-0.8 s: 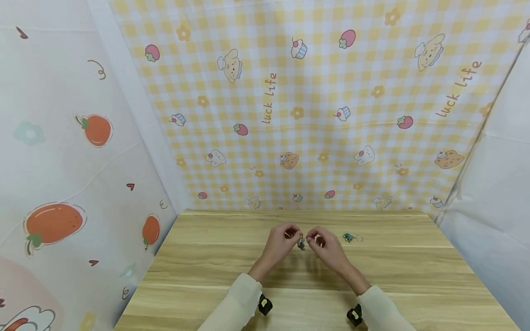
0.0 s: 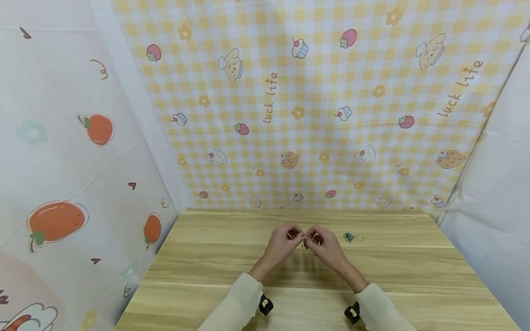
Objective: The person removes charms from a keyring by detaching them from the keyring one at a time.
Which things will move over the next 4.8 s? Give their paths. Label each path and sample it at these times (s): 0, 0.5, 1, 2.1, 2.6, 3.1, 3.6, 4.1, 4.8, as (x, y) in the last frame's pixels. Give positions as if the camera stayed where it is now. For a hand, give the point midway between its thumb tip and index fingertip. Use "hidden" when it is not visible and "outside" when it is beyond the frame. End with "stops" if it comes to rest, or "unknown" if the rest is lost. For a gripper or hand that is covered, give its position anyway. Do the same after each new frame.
keyring with silver key: (302, 242) (302, 241) (303, 240) (300, 239) (297, 239) (292, 239) (286, 239) (278, 242) (267, 245)
blue charm with clasp: (306, 244) (306, 239) (305, 240) (306, 238) (311, 241) (327, 241) (346, 248) (353, 251) (358, 252)
left hand: (301, 236) (301, 235) (302, 234) (298, 235) (297, 234) (291, 234) (284, 232) (274, 235) (259, 241)
right hand: (303, 241) (304, 241) (304, 239) (306, 241) (315, 238) (329, 236) (346, 237) (357, 241) (371, 244)

